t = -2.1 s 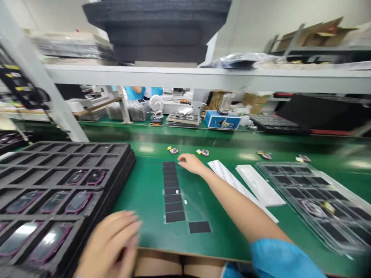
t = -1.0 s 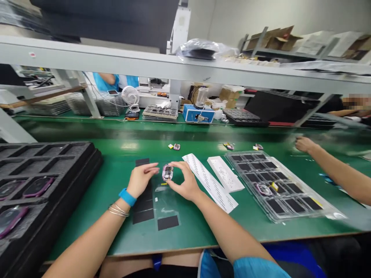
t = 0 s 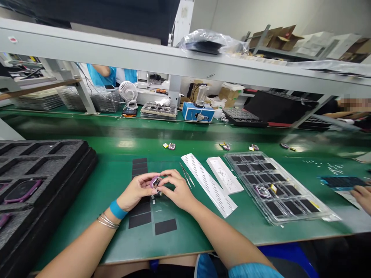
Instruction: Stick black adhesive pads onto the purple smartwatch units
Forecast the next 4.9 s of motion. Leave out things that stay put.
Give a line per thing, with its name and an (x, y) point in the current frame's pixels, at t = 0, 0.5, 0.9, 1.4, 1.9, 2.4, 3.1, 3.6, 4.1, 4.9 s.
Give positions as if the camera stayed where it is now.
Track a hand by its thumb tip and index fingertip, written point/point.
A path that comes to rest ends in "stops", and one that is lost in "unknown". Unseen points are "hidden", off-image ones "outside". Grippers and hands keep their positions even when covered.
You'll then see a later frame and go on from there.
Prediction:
purple smartwatch unit with yellow battery: (157, 184) (158, 182) (160, 183) (158, 183) (157, 181) (157, 182) (161, 194) (165, 213) (164, 213) (155, 193)
black adhesive pad: (174, 224) (174, 224) (174, 224) (174, 224) (174, 224) (174, 224) (174, 224) hidden hidden (161, 189)
left hand: (158, 192)/(159, 175) (159, 186)/(159, 172) (159, 186)/(161, 174) (159, 188)/(160, 173) (158, 183)/(159, 171) (157, 183)/(159, 172) (166, 189)/(165, 186) (171, 208)/(172, 204) (171, 208)/(172, 203) (162, 185)/(160, 183)
right hand: (159, 187)/(158, 187) (172, 174)/(172, 176) (210, 161)/(208, 163) (164, 182)/(164, 183) (161, 183)/(163, 179) (168, 180)/(168, 176) (163, 180)/(160, 173) (175, 224)/(172, 220) (175, 218)/(173, 219) (158, 189)/(163, 186)

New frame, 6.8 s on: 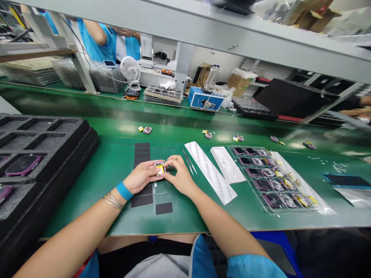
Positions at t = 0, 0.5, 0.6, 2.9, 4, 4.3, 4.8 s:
purple smartwatch unit with yellow battery: (148, 130) (148, 130) (148, 130) (156, 153) (162, 166) stops
left hand: (164, 169)/(165, 162) (165, 171)/(167, 163) (165, 169)/(166, 162) (125, 182)/(124, 162) (164, 176)/(165, 160) (162, 169)/(164, 156) (162, 170)/(163, 158)
right hand: (162, 174)/(162, 166) (159, 176)/(161, 161) (159, 175)/(161, 159) (158, 158)/(154, 143) (165, 172)/(165, 172) (187, 158)/(186, 159) (185, 158)/(183, 157)

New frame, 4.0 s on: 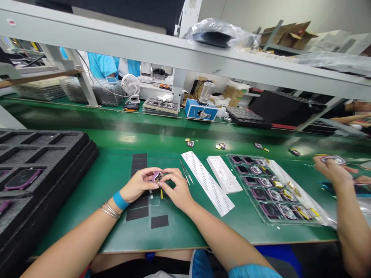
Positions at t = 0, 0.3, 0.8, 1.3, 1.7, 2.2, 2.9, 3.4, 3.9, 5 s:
purple smartwatch unit with yellow battery: (157, 177) (156, 175) (157, 177) (158, 177) (159, 176) (154, 172) (163, 185) (161, 189) (158, 208) (159, 195)
black adhesive pad: (166, 220) (166, 220) (166, 220) (166, 220) (166, 220) (166, 220) (166, 220) (166, 220) hidden (176, 194)
left hand: (159, 187)/(161, 170) (158, 180)/(160, 167) (157, 181)/(159, 169) (160, 185)/(161, 170) (161, 184)/(161, 169) (155, 174)/(155, 163) (162, 187)/(166, 177) (165, 183)/(166, 181) (163, 204)/(168, 202) (165, 190)/(165, 187)
right hand: (161, 183)/(161, 183) (182, 168)/(181, 170) (180, 168)/(178, 167) (165, 178)/(164, 180) (165, 179)/(161, 184) (160, 185)/(161, 180) (167, 178)/(163, 176) (165, 175)/(162, 171) (169, 218)/(165, 217) (176, 192)/(178, 195)

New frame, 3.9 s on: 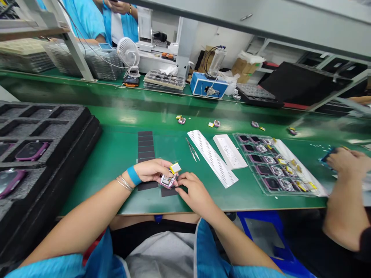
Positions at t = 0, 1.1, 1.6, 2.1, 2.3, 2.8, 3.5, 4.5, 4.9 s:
purple smartwatch unit with yellow battery: (168, 180) (168, 169) (163, 162) (163, 161) (163, 161) (168, 158) (164, 154) (164, 149) (157, 148)
black adhesive pad: hidden (186, 167) (168, 160) hidden hidden hidden hidden hidden hidden
left hand: (173, 176)/(177, 175) (175, 164)/(173, 162) (171, 155)/(168, 154) (172, 156)/(169, 155) (171, 155)/(168, 154) (172, 158)/(174, 153) (167, 152)/(170, 146) (167, 153)/(168, 142) (163, 153)/(162, 142)
right hand: (177, 189)/(174, 188) (187, 165)/(188, 168) (169, 160)/(172, 155) (167, 161)/(169, 159) (168, 161)/(168, 158) (172, 149)/(170, 150) (168, 157)/(164, 156) (180, 144)/(180, 138) (181, 143)/(181, 139)

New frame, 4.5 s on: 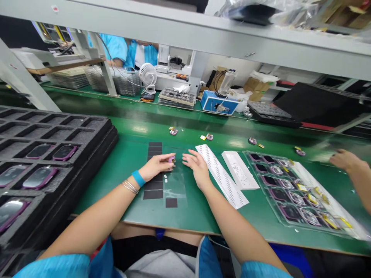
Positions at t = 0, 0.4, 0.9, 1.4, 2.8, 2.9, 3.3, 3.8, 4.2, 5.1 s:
purple smartwatch unit with yellow battery: (172, 161) (165, 160) outside outside hidden hidden hidden hidden hidden hidden
purple smartwatch unit with yellow battery: (173, 131) (173, 131) (173, 131) (173, 131) (181, 161) (179, 162) (178, 169) (173, 165) (173, 165) (172, 162)
left hand: (175, 165)/(176, 155) (171, 165)/(170, 154) (43, 167)/(27, 146) (20, 128)/outside (178, 162)/(184, 152) (172, 158)/(175, 145) (178, 171)/(185, 162) (175, 172)/(174, 152) (176, 174)/(174, 154) (175, 165)/(176, 151)
right hand: (187, 157)/(188, 151) (189, 157)/(189, 153) (185, 159)/(186, 155) (186, 158)/(185, 156) (187, 160)/(185, 154) (187, 163)/(183, 157) (182, 166)/(176, 161) (178, 169)/(177, 168) (178, 169)/(178, 169) (241, 152)/(239, 154)

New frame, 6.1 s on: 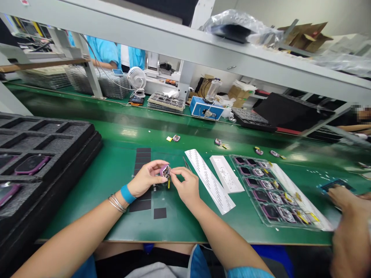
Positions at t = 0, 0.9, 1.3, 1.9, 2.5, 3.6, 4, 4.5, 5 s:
purple smartwatch unit with yellow battery: (165, 172) (160, 167) (168, 178) (156, 188) (156, 201) (158, 179) (158, 177) (161, 176) (161, 171)
black adhesive pad: (164, 212) (164, 212) (164, 212) (164, 212) hidden (162, 177) hidden hidden hidden
left hand: (167, 180)/(168, 164) (162, 172)/(162, 161) (168, 182)/(169, 172) (164, 185)/(165, 183) (162, 200)/(165, 199) (165, 173)/(162, 171) (165, 172)/(162, 170) (166, 178)/(165, 171) (162, 170)/(166, 167)
right hand: (173, 173)/(169, 174) (174, 170)/(174, 163) (173, 172)/(170, 167) (170, 194)/(168, 195) (167, 206)/(165, 209) (162, 178)/(166, 173) (162, 177)/(165, 168) (166, 170)/(165, 169) (163, 175)/(161, 171)

